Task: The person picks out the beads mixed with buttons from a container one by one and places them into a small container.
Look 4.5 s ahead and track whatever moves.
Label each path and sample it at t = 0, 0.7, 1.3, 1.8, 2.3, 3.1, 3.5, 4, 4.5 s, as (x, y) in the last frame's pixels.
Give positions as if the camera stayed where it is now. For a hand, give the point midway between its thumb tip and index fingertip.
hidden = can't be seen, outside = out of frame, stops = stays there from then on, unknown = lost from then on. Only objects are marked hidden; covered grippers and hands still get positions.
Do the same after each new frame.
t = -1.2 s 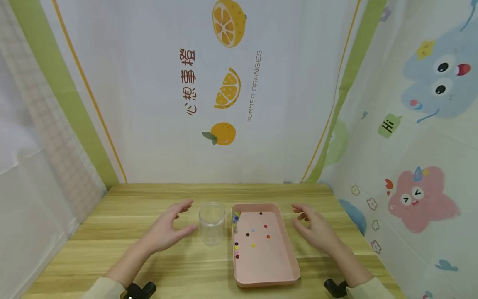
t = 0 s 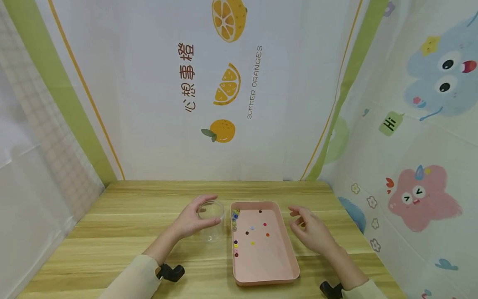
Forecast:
right hand: (286, 216) (290, 210) (285, 202) (274, 203) (264, 201) (249, 202) (248, 204) (247, 207) (246, 208)

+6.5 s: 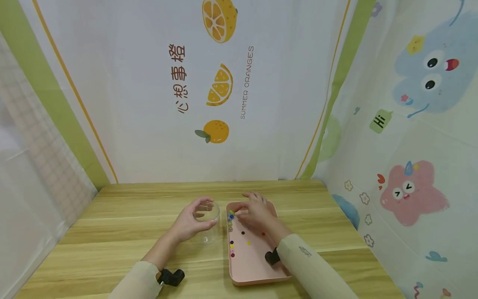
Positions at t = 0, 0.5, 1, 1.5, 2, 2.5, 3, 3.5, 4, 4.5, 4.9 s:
small translucent amber button: hidden hidden (235, 212) (236, 212) (238, 211) (241, 209) (242, 205) (244, 202) (242, 198) (236, 195) (230, 196)
right hand: (233, 215) (232, 212) (231, 211) (232, 213) (234, 213) (238, 211) (239, 206) (241, 204) (238, 200) (232, 197) (226, 197)

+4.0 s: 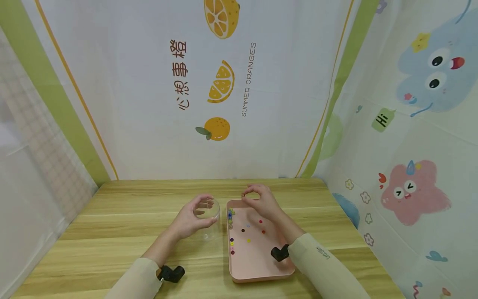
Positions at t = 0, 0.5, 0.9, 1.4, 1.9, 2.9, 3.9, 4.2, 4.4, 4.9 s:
small translucent amber button: (243, 196) (237, 193) (231, 194) (222, 196) (216, 200) (207, 204) hidden hidden hidden hidden
right hand: (238, 198) (232, 195) (227, 195) (218, 198) (213, 202) (203, 207) (209, 197) (217, 193) (221, 192) (230, 195)

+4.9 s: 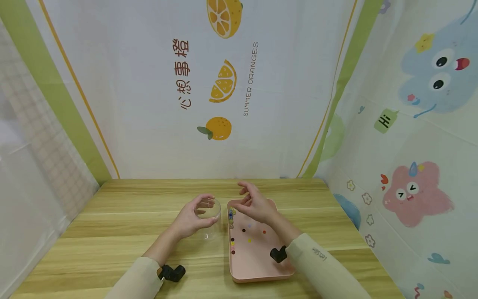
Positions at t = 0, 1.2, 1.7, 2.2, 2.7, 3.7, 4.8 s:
small translucent yellow button: (235, 213) (235, 213) (235, 213) (235, 213) (234, 212) (236, 211) (241, 206)
right hand: (231, 195) (234, 210) (233, 211) (232, 212) (231, 213) (235, 214) (238, 209)

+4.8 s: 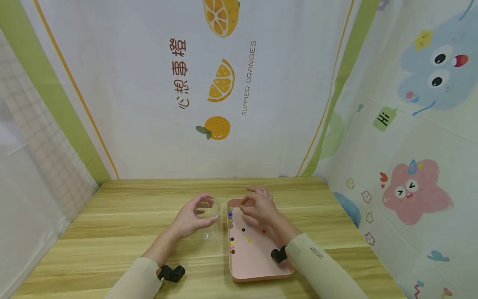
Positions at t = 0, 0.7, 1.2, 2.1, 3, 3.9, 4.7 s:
small translucent yellow button: (240, 205) (244, 193) (240, 191) (224, 193) (211, 197) (206, 204) hidden
right hand: (238, 208) (241, 195) (238, 192) (222, 194) (210, 201) (205, 207) (203, 207)

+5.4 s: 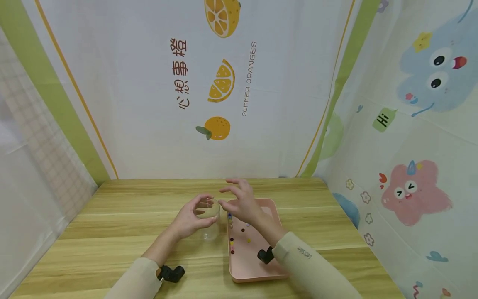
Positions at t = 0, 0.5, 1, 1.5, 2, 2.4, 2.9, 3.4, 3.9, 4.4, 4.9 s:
small translucent green button: hidden (230, 211) (230, 211) (230, 211) (230, 211) (230, 211) (230, 211) (230, 210) (235, 208) (238, 205) (240, 202)
right hand: (217, 198) (227, 198) (234, 202) (234, 206) (230, 207) (229, 208) (227, 209) (228, 211) (232, 209) (235, 208) (236, 205)

